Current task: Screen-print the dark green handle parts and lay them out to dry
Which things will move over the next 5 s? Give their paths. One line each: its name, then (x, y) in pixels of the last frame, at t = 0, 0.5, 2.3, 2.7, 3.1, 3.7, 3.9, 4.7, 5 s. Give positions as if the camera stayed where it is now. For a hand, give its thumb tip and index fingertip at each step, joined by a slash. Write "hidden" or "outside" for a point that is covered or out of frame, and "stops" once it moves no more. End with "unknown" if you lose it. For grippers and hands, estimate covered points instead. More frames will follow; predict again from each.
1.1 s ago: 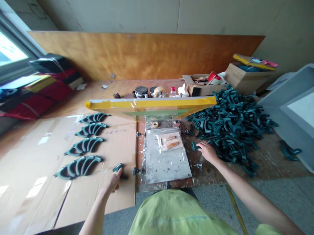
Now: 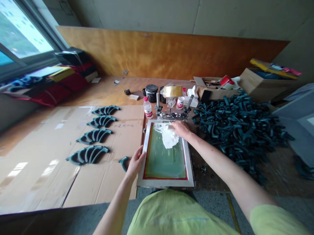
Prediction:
aluminium screen-printing frame with green mesh: (166, 154) (166, 154) (157, 108) (164, 108) (167, 149) (166, 154) (166, 154) (169, 123) (171, 109)
small squeegee: (171, 126) (171, 139) hidden hidden (173, 116) (174, 140) (176, 135) (172, 116) (172, 116)
dark green curved handle: hidden hidden (201, 141) (172, 141) hidden hidden hidden hidden (172, 141)
left hand: (146, 152)/(143, 147) (145, 152)/(144, 148) (125, 163)/(121, 171) (129, 107)/(137, 113) (135, 136)/(141, 136) (145, 153)/(145, 150) (146, 153)/(145, 151) unknown
right hand: (173, 131)/(172, 130) (176, 140)/(172, 142) (202, 146)/(202, 144) (174, 144)/(171, 143) unknown

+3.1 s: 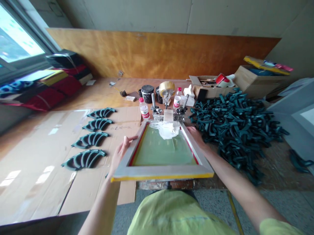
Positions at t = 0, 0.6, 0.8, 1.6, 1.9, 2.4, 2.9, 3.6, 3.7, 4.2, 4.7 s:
aluminium screen-printing frame with green mesh: (164, 149) (164, 155) (164, 154) (165, 123) (166, 109) (156, 109) (156, 109) (164, 149) (164, 154) stops
small squeegee: (168, 116) (170, 140) (172, 135) (167, 116) (167, 116) (167, 116) (167, 116) (167, 116) (167, 116) (167, 138) (169, 142)
dark green curved handle: hidden hidden hidden hidden (169, 141) (128, 167) (109, 181) (103, 182) stops
left hand: (130, 138)/(137, 138) (142, 155)/(143, 152) (143, 155)/(142, 152) unknown

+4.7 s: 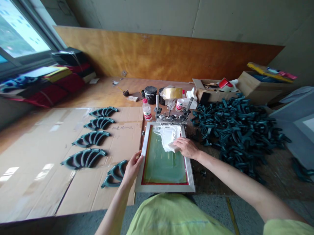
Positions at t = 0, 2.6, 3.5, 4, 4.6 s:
aluminium screen-printing frame with green mesh: (166, 157) (167, 150) (165, 158) (166, 157) (183, 113)
small squeegee: (173, 146) (172, 118) (171, 139) (173, 121) hidden
left hand: (144, 156)/(143, 152) (131, 137)/(140, 138) (144, 156)/(142, 152) (134, 146)/(140, 143) (156, 144)/(160, 147)

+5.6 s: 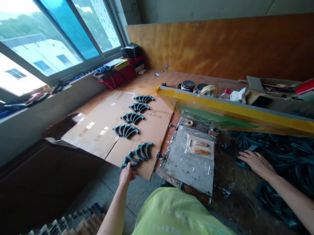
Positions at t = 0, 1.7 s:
dark green curved handle: (127, 163) (106, 142)
dark green curved handle: (242, 162) (194, 144)
left hand: (130, 162)/(134, 168) (139, 142)/(135, 137)
right hand: (250, 162)/(242, 160) (200, 150)/(195, 143)

